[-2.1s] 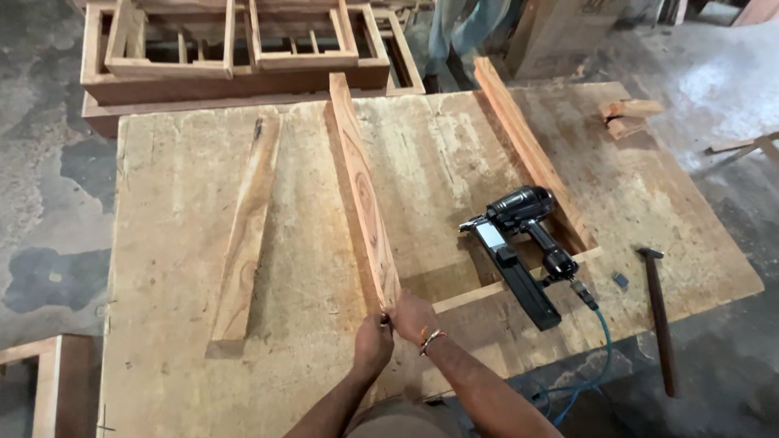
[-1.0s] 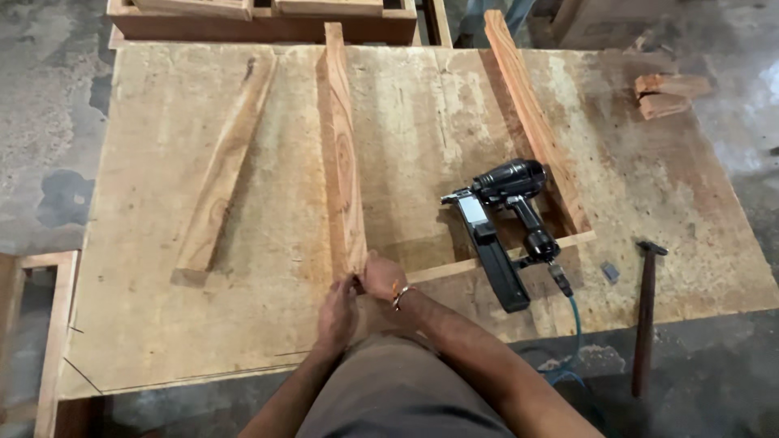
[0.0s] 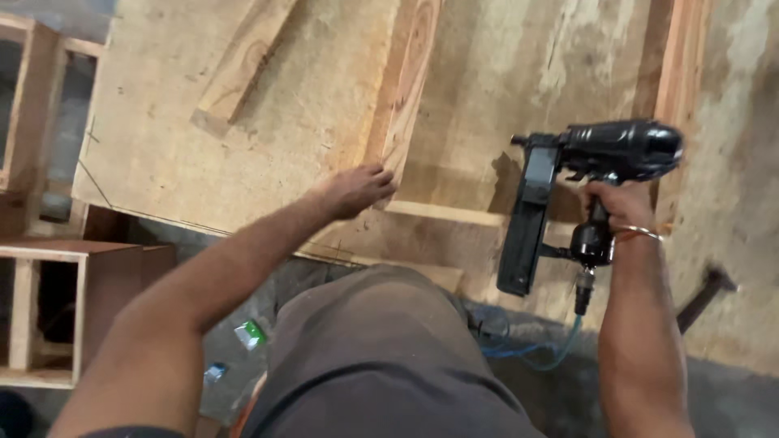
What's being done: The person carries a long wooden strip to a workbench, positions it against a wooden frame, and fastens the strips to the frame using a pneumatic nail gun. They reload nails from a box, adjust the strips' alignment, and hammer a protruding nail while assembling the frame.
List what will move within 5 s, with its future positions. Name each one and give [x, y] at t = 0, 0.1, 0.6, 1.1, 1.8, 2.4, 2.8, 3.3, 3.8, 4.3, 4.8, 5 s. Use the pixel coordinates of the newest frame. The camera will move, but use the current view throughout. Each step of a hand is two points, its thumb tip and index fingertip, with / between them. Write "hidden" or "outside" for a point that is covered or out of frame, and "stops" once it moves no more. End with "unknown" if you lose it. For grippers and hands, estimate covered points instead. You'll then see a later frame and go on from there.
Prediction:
black pneumatic nail gun: [584, 176] [590, 192] [492, 410] outside [415, 395] [403, 354] [404, 350] [407, 347] [411, 347] [410, 347] [410, 353] [406, 356]
three-sided wooden frame: [450, 214] [449, 215] [499, 232] [493, 264] [482, 264] [475, 263] stops
left hand: [370, 201]/[384, 191] [379, 196]/[397, 189] [369, 215]/[418, 219] [416, 267]/[458, 269] [412, 264]/[453, 269] [408, 263]/[453, 269] [409, 264]/[452, 268] [411, 269]/[455, 269] [414, 267]/[455, 270] [412, 268]/[464, 260] [404, 273]/[468, 255] [423, 267]/[465, 240]
right hand: [579, 181]/[588, 172] [589, 202]/[602, 191] [481, 435]/[469, 432] outside [386, 411]/[374, 410] [386, 373]/[377, 372] [387, 368]/[377, 368] [393, 363]/[387, 342] [397, 362]/[393, 340] [398, 362]/[393, 338] [397, 371]/[391, 354] [392, 374]/[388, 356]

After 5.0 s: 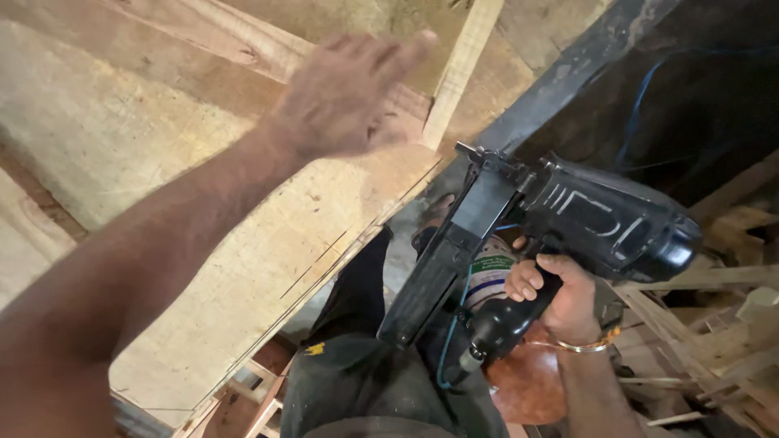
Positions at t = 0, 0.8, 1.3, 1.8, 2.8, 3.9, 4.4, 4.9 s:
black pneumatic nail gun: [536, 231] [542, 246] [542, 207] [546, 193] [522, 210] [520, 197] [517, 216] [669, 83]
three-sided wooden frame: [469, 49] [464, 60] [463, 56] [456, 58] [450, 68] [453, 44] outside outside
left hand: [418, 140]/[413, 41] [391, 65]/[377, 74] [385, 66]/[373, 75] [383, 66]/[369, 74] [370, 64]/[360, 76] [372, 51]/[357, 67] [368, 54]/[354, 71] [370, 60]/[361, 61]
right hand: [547, 260]/[521, 247] [546, 275]/[520, 257] [545, 240]/[515, 217] [542, 227]/[516, 216] [529, 242]/[505, 236] [524, 234]/[492, 216] [524, 249]/[494, 234] [672, 140]/[625, 120]

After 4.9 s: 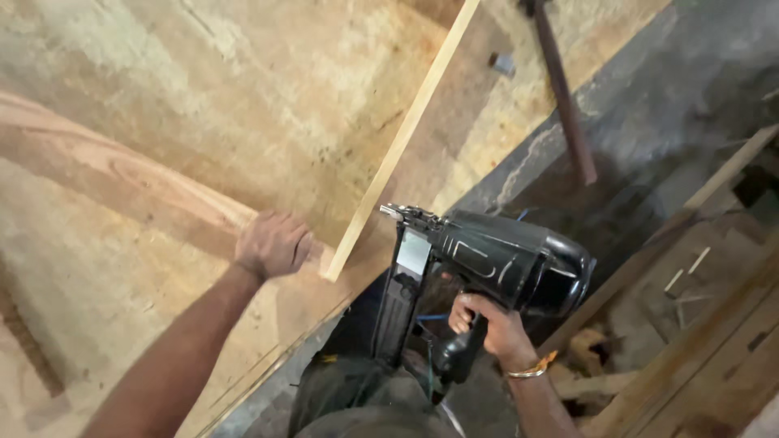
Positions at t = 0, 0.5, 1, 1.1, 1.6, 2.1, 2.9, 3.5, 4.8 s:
black pneumatic nail gun: [469, 268] [557, 144] outside outside outside outside stops
three-sided wooden frame: [408, 128] [416, 76] [416, 76] [416, 76] [416, 76] [405, 90] [288, 165] [166, 145] [120, 54]
left hand: [308, 239]/[302, 238] [391, 196]/[385, 182] [488, 98]/[480, 99] [495, 86]/[487, 88] [518, 34]/[509, 39] [449, 86]/[441, 89] [255, 226]/[249, 213] [325, 115]/[284, 107] [262, 220]/[196, 257]
right hand: [471, 299]/[450, 285] [552, 164]/[556, 180] outside outside outside [441, 57]/[420, 47] [373, 132]/[368, 121] outside outside

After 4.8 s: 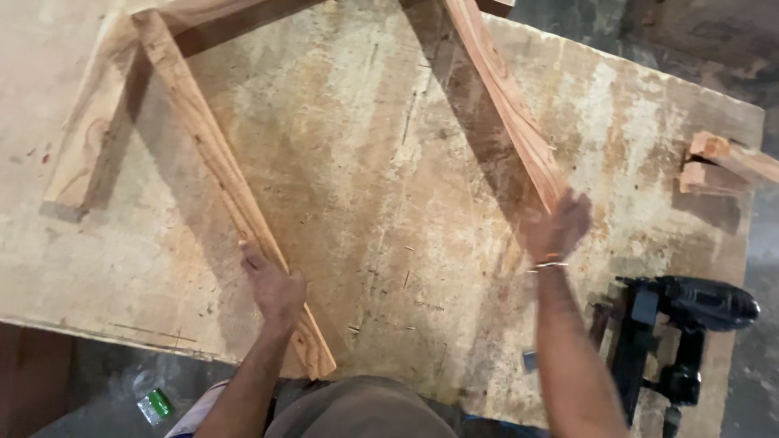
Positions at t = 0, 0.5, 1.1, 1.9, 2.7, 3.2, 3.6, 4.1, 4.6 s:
three-sided wooden frame: [353, 122] [351, 112] [397, 143] [403, 146] stops
pale wooden plank with a knot: [97, 103] [97, 103] [97, 103] [97, 103] [97, 103] [92, 76] [71, 93] [95, 163] [244, 243]
left hand: [300, 265]/[239, 243] [229, 242]/[186, 201] [246, 216]/[218, 170] [366, 351]/[374, 330] [159, 254]/[161, 242] [126, 192]/[92, 164] [114, 219]/[154, 224] [135, 172]/[169, 179] [244, 261]/[251, 228]
right hand: [525, 209]/[570, 186] [493, 300]/[522, 299] [483, 348]/[514, 352] [370, 350]/[380, 331] [226, 296]/[234, 277] [162, 257]/[171, 242] [125, 213]/[132, 202] [127, 330]/[156, 296] [247, 406]/[264, 356]

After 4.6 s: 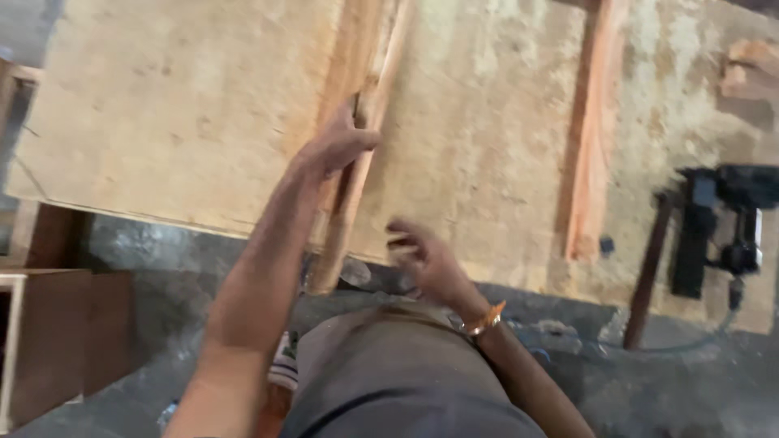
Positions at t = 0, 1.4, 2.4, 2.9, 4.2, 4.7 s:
black pneumatic nail gun: [724, 219] [724, 219] [724, 219] [724, 219] [707, 387] [512, 347]
pale wooden plank with a knot: [369, 122] [458, 244] [498, 243] [482, 243] [477, 246] [483, 260]
left hand: [371, 136]/[369, 113] [487, 259]/[480, 248] [580, 263]/[566, 245] [571, 264]/[557, 247] [564, 264]/[554, 246] [549, 260]/[540, 243]
right hand: [393, 253]/[391, 224] [606, 260]/[601, 257] [604, 251]/[599, 252] [612, 251]/[609, 254] [723, 398]/[708, 376] [540, 362]/[528, 355]

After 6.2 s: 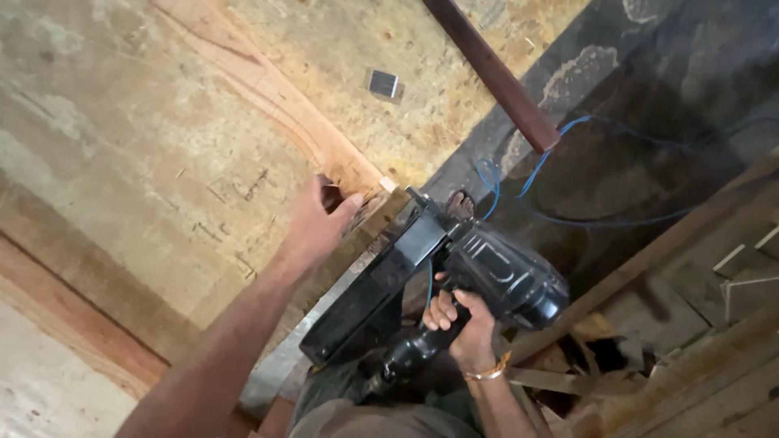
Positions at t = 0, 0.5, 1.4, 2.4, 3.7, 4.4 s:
black pneumatic nail gun: [444, 274] [437, 284] [419, 278] [421, 271] [430, 273] [429, 273]
three-sided wooden frame: [268, 91] [255, 79] [252, 76] [258, 80] [283, 89] [280, 88]
pale wooden plank with a knot: [310, 286] [278, 302] stops
left hand: [357, 198]/[339, 185] [344, 159]/[351, 148] [342, 155]/[345, 147] [339, 151]/[342, 142] [328, 146]/[353, 134] [321, 142]/[353, 128]
right hand: [461, 293]/[440, 280] [455, 304]/[432, 290] [442, 299]/[418, 285] [441, 291]/[419, 278] [438, 301]/[416, 282] [436, 301]/[419, 288]

